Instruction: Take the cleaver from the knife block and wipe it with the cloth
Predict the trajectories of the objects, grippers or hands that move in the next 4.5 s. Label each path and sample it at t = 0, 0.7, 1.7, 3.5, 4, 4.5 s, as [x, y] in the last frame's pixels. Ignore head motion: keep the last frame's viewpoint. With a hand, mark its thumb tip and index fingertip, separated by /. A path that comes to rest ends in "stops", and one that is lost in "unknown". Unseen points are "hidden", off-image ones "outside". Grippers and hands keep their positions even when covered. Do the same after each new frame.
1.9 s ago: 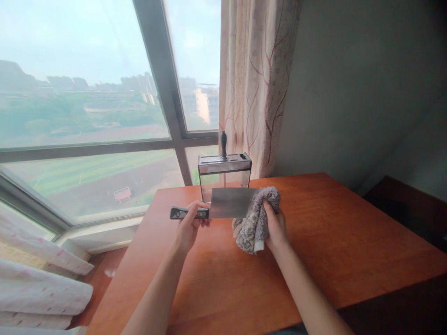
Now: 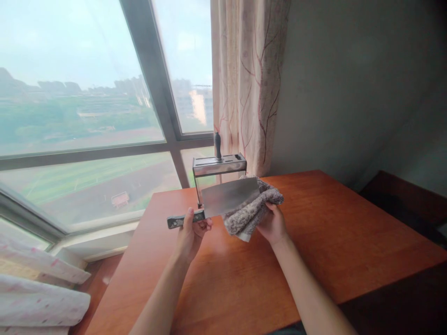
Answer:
steel cleaver with dark handle: [218, 200] [225, 199] [228, 200] [234, 206] [237, 199] [226, 197]
fluffy gray patterned cloth: [251, 210] [253, 218] [249, 219] [269, 203] [238, 217] [236, 220]
left hand: [194, 209]/[206, 216] [204, 211]/[214, 219] [211, 217]/[222, 219] [217, 219]/[224, 222] [226, 220]/[225, 207] [208, 214]/[208, 208]
right hand: [265, 202]/[258, 199] [267, 206]/[261, 196] [261, 203]/[251, 196] [274, 201]/[267, 199] [243, 217]/[243, 209] [237, 222]/[242, 215]

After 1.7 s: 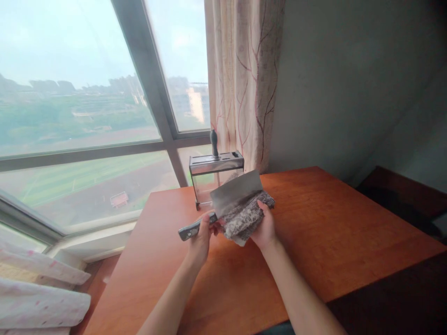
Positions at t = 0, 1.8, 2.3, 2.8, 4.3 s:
fluffy gray patterned cloth: [247, 217] [267, 200] [236, 215] [233, 218] [242, 213]
left hand: [208, 215]/[219, 218] [215, 217]/[222, 220] [223, 218]/[222, 205] [205, 213]/[205, 207] [206, 210]/[214, 216]
right hand: [259, 201]/[249, 194] [272, 198]/[265, 197] [240, 215]/[241, 207] [235, 220]/[240, 213] [248, 214]/[247, 203]

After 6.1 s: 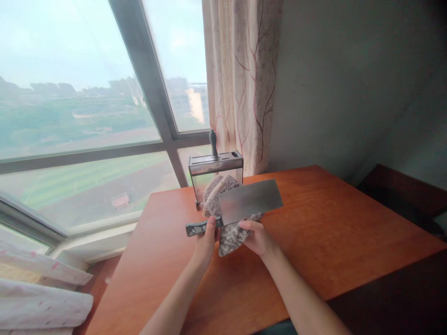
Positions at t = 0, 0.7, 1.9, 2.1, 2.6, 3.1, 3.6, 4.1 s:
steel cleaver with dark handle: [236, 204] [228, 205] [234, 205] [224, 201] stops
fluffy gray patterned cloth: [229, 221] [237, 226] [234, 224] [256, 205] [235, 217] [254, 206] [271, 197] [263, 195]
left hand: [213, 217]/[216, 236] [201, 214]/[208, 229] [207, 217]/[212, 231] [196, 213]/[203, 226] [204, 215]/[210, 226] [201, 213]/[209, 226] [202, 211]/[209, 213] [204, 211]/[212, 212]
right hand: [242, 224]/[241, 216] [250, 221]/[247, 214] [248, 223]/[247, 219] [261, 214]/[260, 204] [244, 222]/[240, 210] unknown

